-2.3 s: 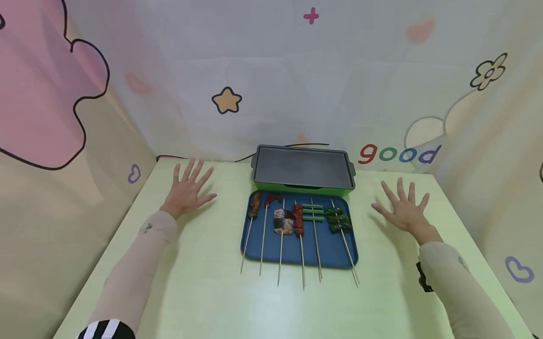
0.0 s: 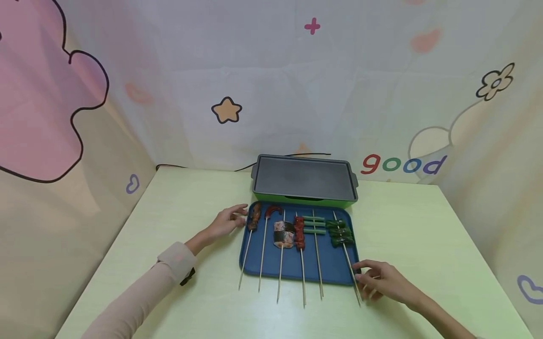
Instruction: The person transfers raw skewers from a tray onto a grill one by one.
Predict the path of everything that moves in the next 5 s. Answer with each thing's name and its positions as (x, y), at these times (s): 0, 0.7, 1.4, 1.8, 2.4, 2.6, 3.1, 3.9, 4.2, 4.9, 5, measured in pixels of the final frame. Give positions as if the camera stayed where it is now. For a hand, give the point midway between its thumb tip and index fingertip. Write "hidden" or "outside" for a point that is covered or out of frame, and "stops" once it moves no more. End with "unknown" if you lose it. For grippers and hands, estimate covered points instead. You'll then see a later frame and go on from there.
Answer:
dark green pepper skewer: (341, 235) (340, 234) (339, 232) (331, 222) (328, 189) (331, 183) (339, 174) (340, 178) stops
right hand: (350, 266) (350, 275) (355, 278) (350, 269) (337, 238) (335, 228) (340, 212) (344, 213) (345, 213) (347, 231) (345, 238)

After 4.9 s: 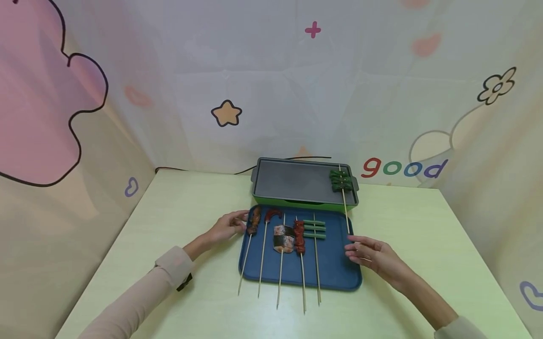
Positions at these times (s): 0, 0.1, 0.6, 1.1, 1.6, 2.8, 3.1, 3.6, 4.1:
green bean skewer: (315, 230) (315, 230) (315, 230) (315, 230) (316, 229) (310, 191) (314, 182) (319, 183) (319, 184)
right hand: (348, 235) (346, 242) (330, 269) (321, 275) (321, 273) (324, 249) (321, 234) (321, 226) (323, 225)

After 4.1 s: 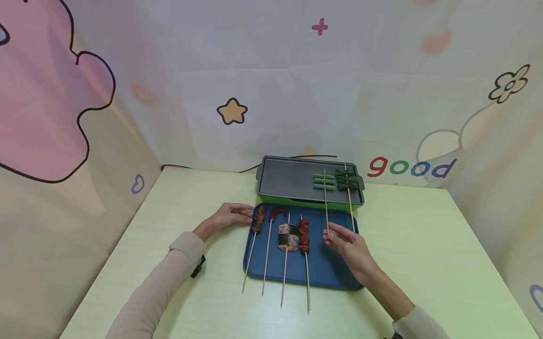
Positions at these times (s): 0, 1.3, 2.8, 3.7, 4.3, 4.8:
red meat chunk skewer: (305, 237) (305, 237) (304, 238) (306, 237) (305, 225) (298, 195)
right hand: (328, 224) (330, 231) (311, 285) (318, 284) (319, 278) (306, 249)

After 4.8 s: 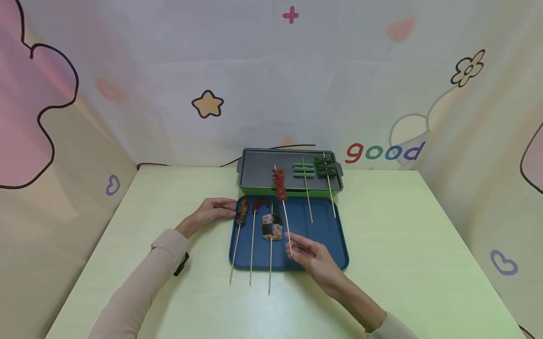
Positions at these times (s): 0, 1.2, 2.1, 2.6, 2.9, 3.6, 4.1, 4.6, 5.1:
red meat chunk skewer: (280, 186) (287, 167) stops
left hand: (240, 204) (240, 205) (240, 205) (239, 205) (239, 204) (236, 238) (237, 257) (240, 259) (233, 263)
right hand: (290, 238) (287, 199) (291, 209) (331, 238) (346, 226) (340, 218) stops

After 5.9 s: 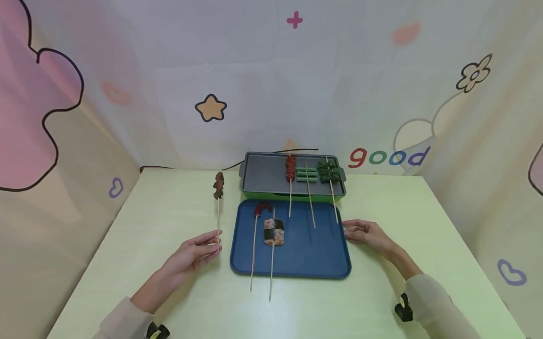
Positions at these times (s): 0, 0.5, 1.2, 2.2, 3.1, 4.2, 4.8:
brown meat skewer: (219, 186) (238, 167) (250, 169) stops
left hand: (226, 234) (243, 215) (250, 205) (247, 248) (253, 266) stops

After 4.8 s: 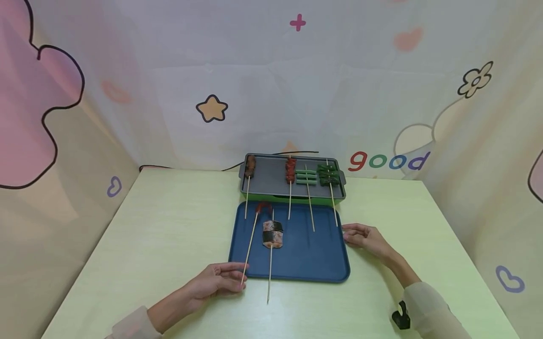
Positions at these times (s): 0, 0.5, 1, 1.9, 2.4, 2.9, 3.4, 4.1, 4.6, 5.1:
curved red tentacle skewer: (260, 207) (266, 192) (270, 161) (262, 162) stops
left hand: (252, 267) (253, 260) (262, 227) (264, 200) (262, 199) (260, 201) (258, 207) (266, 261) (270, 272) (273, 275)

